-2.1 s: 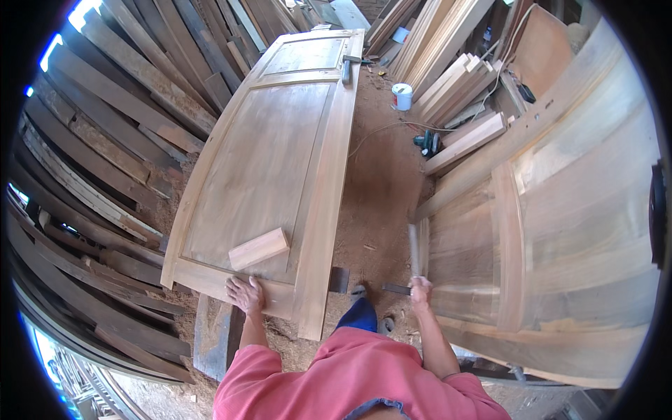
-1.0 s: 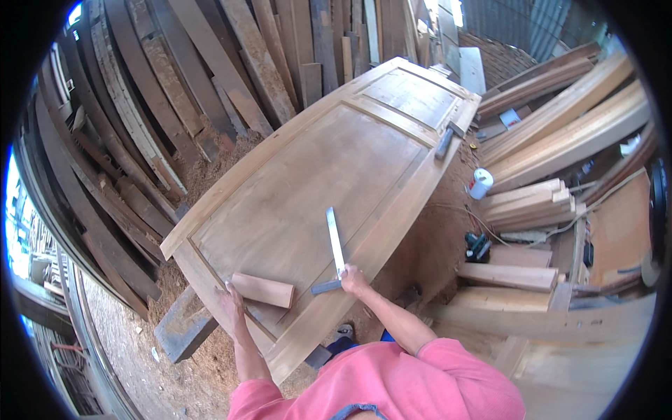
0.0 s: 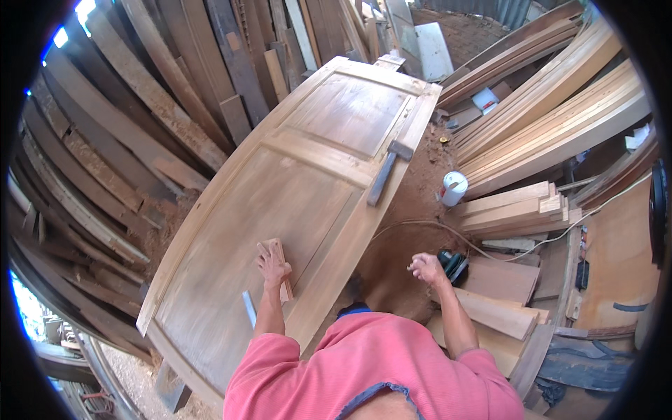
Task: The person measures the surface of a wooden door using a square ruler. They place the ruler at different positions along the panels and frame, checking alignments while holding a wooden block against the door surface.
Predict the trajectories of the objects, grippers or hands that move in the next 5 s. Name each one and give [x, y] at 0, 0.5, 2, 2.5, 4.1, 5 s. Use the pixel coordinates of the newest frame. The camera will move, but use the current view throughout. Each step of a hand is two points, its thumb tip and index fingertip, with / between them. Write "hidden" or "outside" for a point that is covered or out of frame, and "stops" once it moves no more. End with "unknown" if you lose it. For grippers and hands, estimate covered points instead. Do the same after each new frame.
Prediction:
short wooden block: [279, 270] [285, 264] [281, 264] [281, 272] [387, 95] [384, 81]
square-headed hammer: [385, 171] [385, 171] [385, 166] [395, 137] [421, 71] [403, 48]
left hand: [284, 266]/[272, 242] [250, 266]/[229, 283] [302, 264]/[274, 277] [301, 272]/[276, 286] [395, 96]/[382, 86] [393, 83]/[380, 73]
right hand: [416, 259]/[412, 262] [431, 269]/[430, 272] [372, 183]/[374, 185] [381, 152]/[383, 159] [419, 87]/[421, 90] [409, 64]/[410, 66]

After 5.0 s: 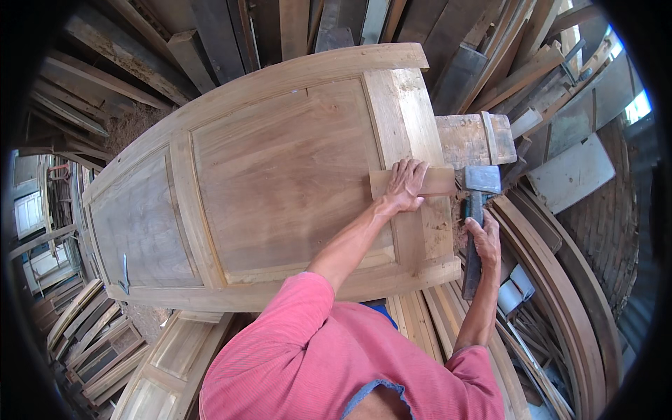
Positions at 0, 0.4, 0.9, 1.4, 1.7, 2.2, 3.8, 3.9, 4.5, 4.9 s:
short wooden block: [413, 183] [416, 182] [415, 182] [399, 180] [305, 219] [291, 228] [291, 228] [291, 228] [296, 225] [363, 193]
square-headed hammer: [476, 220] [475, 219] [474, 218] [452, 241] [420, 244] [402, 236] [402, 236] [402, 236] [424, 241] [431, 241]
left hand: [420, 198]/[427, 164] [421, 198]/[426, 163] [421, 198]/[426, 162] [410, 197]/[404, 157] [323, 221]/[300, 187] [248, 209]/[228, 203] [244, 210]/[223, 203] [242, 209]/[222, 202] [287, 228]/[269, 201] [376, 208]/[379, 174]
right hand: [470, 220]/[470, 218] [466, 220]/[467, 216] [466, 220]/[466, 215] [451, 231]/[450, 231] [428, 236]/[437, 233] [379, 206]/[395, 189] [361, 204]/[387, 193] [363, 206]/[386, 196] [419, 224]/[435, 219] [425, 223]/[427, 221]

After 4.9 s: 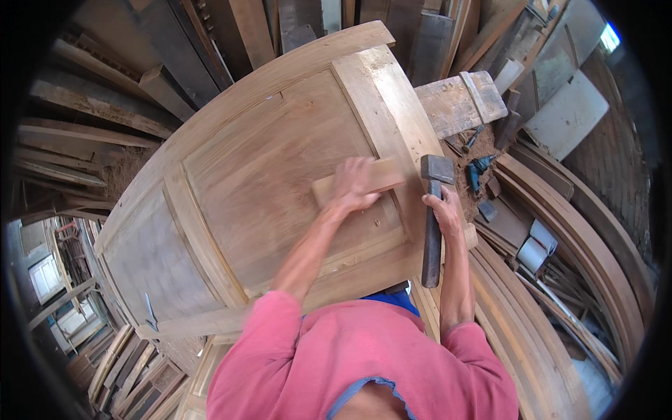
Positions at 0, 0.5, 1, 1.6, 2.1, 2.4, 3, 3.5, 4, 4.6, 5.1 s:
short wooden block: [359, 182] [400, 141] [401, 141] [400, 140] [401, 139] [399, 141] [284, 227] [276, 236] stops
square-headed hammer: [435, 213] [480, 175] [487, 147] [477, 161] [477, 156] [465, 165] [444, 210] [436, 215] [431, 207] stops
left hand: [376, 194]/[371, 160] [417, 156]/[410, 119] [418, 157]/[411, 119] [417, 156]/[410, 119] [417, 156]/[411, 119] [416, 158]/[409, 120] [297, 228]/[278, 198] [237, 233]/[219, 230] [242, 237]/[224, 231] [250, 243]/[230, 237] [252, 247]/[234, 241]
right hand: [428, 197]/[430, 195] [476, 169]/[478, 164] [482, 141]/[483, 139] [475, 156]/[476, 154] [472, 150]/[474, 146] [461, 166]/[462, 159] [443, 204]/[450, 191] [433, 216]/[437, 212] [382, 177]/[392, 161] [375, 159]/[387, 144] [377, 160]/[393, 145]

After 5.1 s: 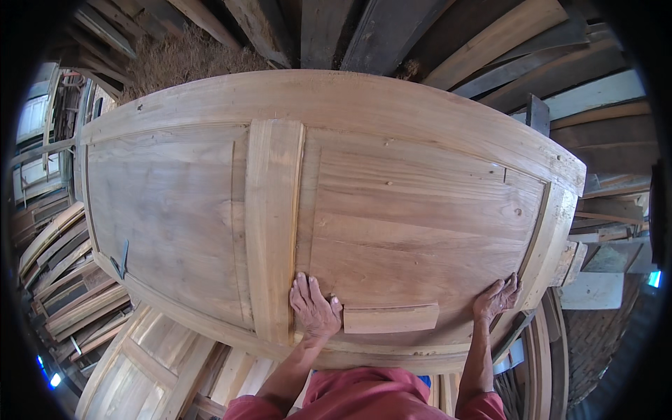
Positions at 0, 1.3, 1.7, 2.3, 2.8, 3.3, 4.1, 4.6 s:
left hand: [334, 298]/[311, 278] [295, 299]/[261, 282] [297, 294]/[265, 274] [295, 272]/[268, 246] [304, 270]/[288, 238] [306, 273]/[291, 241] [300, 263]/[284, 233] [297, 253]/[278, 223]
right hand: [501, 280]/[517, 274] [504, 258]/[521, 248] [488, 276]/[505, 258] [447, 270]/[470, 259] [457, 291]/[478, 275] [460, 297]/[480, 279] [459, 286]/[479, 268] [443, 308]/[465, 306]

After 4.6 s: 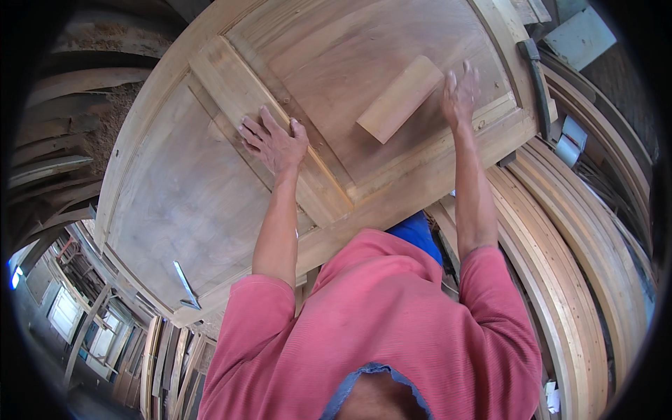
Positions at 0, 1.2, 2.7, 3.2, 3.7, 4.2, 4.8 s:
short wooden block: [400, 99] [400, 99] [406, 209] stops
square-headed hammer: [540, 84] [536, 84] [440, 290] [415, 291] [412, 290] [409, 301] [412, 294]
left hand: [294, 122]/[260, 108] [349, 178]/[318, 148] [389, 209]/[421, 205] [406, 207]/[420, 206] [399, 210]/[423, 207] stops
right hand: [447, 74]/[464, 62] [515, 91]/[529, 82] [447, 274]/[439, 275] [428, 282]/[418, 283] [427, 283]/[417, 286] [421, 285]/[410, 288] [427, 282]/[415, 285]

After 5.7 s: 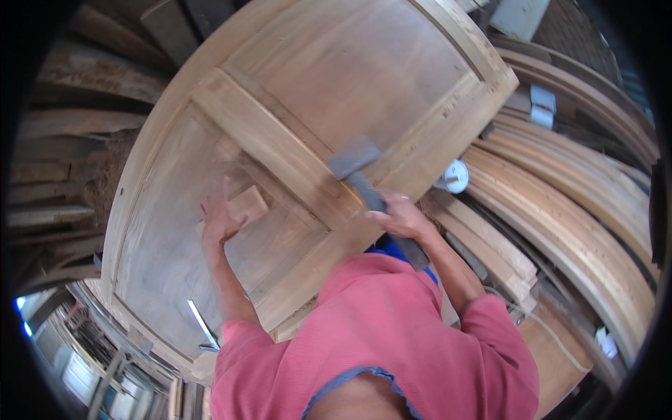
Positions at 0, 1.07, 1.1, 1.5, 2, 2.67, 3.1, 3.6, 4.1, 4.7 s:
square-headed hammer: [376, 199] [329, 227] stops
left hand: [244, 217]/[227, 182] [307, 109]/[278, 91] [307, 109]/[278, 91] [308, 108]/[279, 90] [304, 109]/[278, 91] [297, 105]/[269, 97] [305, 99]/[272, 101] [310, 108]/[276, 105] [307, 106]/[274, 104] [294, 99]/[263, 103]
right hand: [369, 215]/[374, 201] [401, 184]/[388, 177] [402, 183]/[389, 176] [407, 177]/[396, 168] [402, 176]/[395, 164] [454, 87]/[463, 75] [435, 54]/[447, 40] [442, 61]/[452, 46] [442, 59]/[451, 46] [394, 93]/[399, 69]

